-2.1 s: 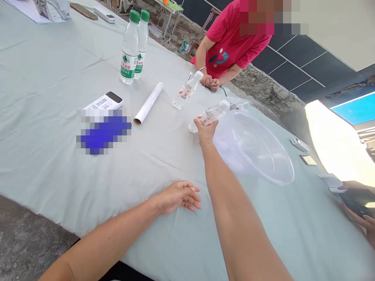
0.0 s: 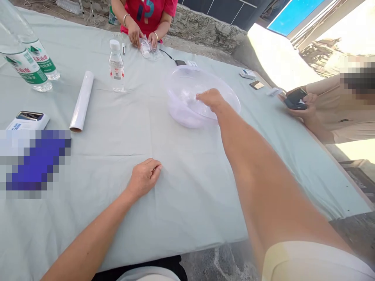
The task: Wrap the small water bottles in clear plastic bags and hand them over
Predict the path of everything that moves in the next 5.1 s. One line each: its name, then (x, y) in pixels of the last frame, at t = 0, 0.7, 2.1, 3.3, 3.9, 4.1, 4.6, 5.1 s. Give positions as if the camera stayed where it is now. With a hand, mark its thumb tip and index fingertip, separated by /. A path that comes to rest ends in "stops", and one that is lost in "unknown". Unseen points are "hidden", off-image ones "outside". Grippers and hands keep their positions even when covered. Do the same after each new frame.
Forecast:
clear plastic wrap sheet: (166, 123) (141, 144) (164, 164) (128, 179) (143, 192) (147, 188) (144, 175) (136, 176)
left hand: (158, 167)/(161, 172) (135, 154)/(133, 150) (183, 192)/(173, 167) (110, 176)/(112, 177) (120, 179)/(117, 190) (125, 181)/(124, 191) (125, 192)/(123, 189) (115, 192)/(113, 187)

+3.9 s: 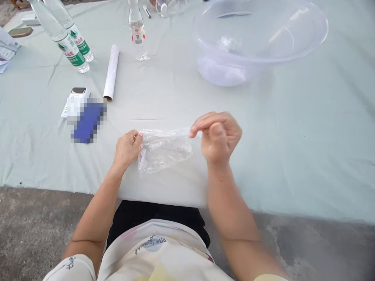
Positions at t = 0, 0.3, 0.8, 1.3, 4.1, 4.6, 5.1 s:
clear plastic wrap sheet: (165, 149) (169, 149) (167, 140) (158, 140) (176, 145) (174, 140) (167, 144)
left hand: (143, 135)/(141, 144) (148, 137)/(146, 146) (147, 146)/(146, 145) (139, 145)/(138, 142) (168, 132)/(171, 121) (164, 158)/(162, 127) (151, 161)/(158, 128)
right hand: (215, 118)/(200, 128) (159, 141)/(156, 148) (160, 155)/(163, 128) (168, 130)/(173, 132) unknown

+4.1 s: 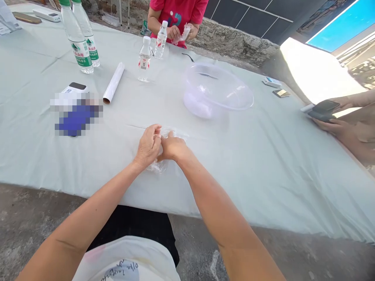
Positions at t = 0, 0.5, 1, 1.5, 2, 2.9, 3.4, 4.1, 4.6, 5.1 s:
small water bottle with red and white label: (144, 60) (144, 60) (144, 60) (144, 60) (149, 81) (161, 135) (162, 137) stops
clear plastic wrap sheet: (164, 151) (162, 148) (155, 150) (150, 146) (149, 147) (147, 147) (144, 146) (149, 135) (148, 135) (180, 147)
left hand: (160, 137)/(163, 129) (151, 161)/(153, 135) (139, 163)/(149, 135) (131, 166)/(143, 137) (133, 166)/(143, 135) (132, 162)/(142, 134) (133, 159)/(140, 129) (139, 132)/(139, 133) (147, 126)/(139, 125) (75, 196)/(79, 186)

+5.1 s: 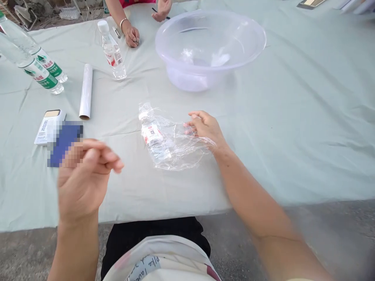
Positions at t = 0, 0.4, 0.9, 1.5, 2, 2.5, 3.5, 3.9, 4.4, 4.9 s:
small water bottle with red and white label: (154, 137) (153, 137) (153, 136) (149, 135) (142, 130) (145, 145) (145, 155) (164, 144) (122, 91) (125, 60)
clear plastic wrap sheet: (176, 143) (170, 135) (174, 136) (171, 127) (160, 123) (152, 138) (151, 145) (169, 134) (136, 85) (136, 58)
left hand: (86, 230)/(89, 217) (166, 146)/(143, 129) (151, 151)/(149, 130) (153, 155)/(150, 135) (137, 138)/(131, 126) (125, 150)/(136, 153) (180, 175)/(164, 141) (187, 181)/(187, 145) (163, 145)/(150, 122) (161, 145)/(161, 131)
right hand: (190, 115)/(186, 115) (175, 102)/(172, 95) (200, 111)/(194, 113) (203, 109)/(204, 105) (185, 111)/(185, 109) (178, 131)/(180, 120) (132, 112)/(129, 122) (151, 118)/(160, 98) (134, 68)/(136, 54) (131, 44)/(135, 36)

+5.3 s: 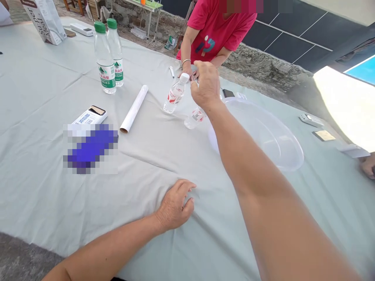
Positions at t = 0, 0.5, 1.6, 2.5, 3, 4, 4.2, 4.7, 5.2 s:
small water bottle with red and white label: (176, 94) (171, 112) (166, 143) stops
clear plastic wrap sheet: hidden hidden hidden (209, 192) (209, 216) (196, 198) (198, 190) (190, 201) (181, 233)
left hand: (190, 201)/(198, 188) (189, 200)/(197, 190) (196, 223)/(201, 224) (195, 197)/(191, 176) (199, 219)/(194, 212) (190, 192)/(178, 187) (176, 181)/(168, 180) (159, 190)/(152, 188) (161, 206)/(153, 203)
right hand: (194, 84)/(194, 65) (166, 109)/(168, 103) unknown

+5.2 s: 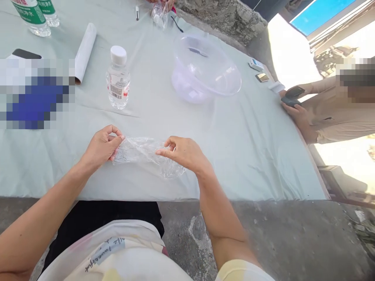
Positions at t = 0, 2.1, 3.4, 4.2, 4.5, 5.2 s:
small water bottle with red and white label: (118, 79) (118, 79) hidden (169, 140) stops
clear plastic wrap sheet: (146, 154) (156, 143) (149, 148) (145, 144) (142, 144) (188, 138)
left hand: (127, 139)/(120, 139) (139, 115)/(143, 108) (133, 132)/(132, 119) (134, 133)/(128, 116) (135, 128)/(126, 113) (200, 86)/(202, 74)
right hand: (159, 148)/(169, 151) (131, 108)/(129, 106) unknown

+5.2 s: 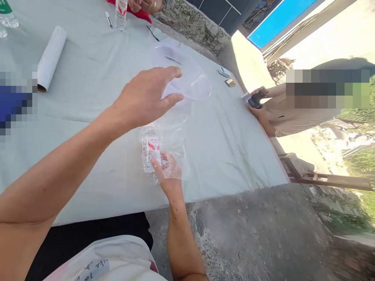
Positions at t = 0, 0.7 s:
left hand: (170, 97)/(171, 84) (152, 169)/(150, 147)

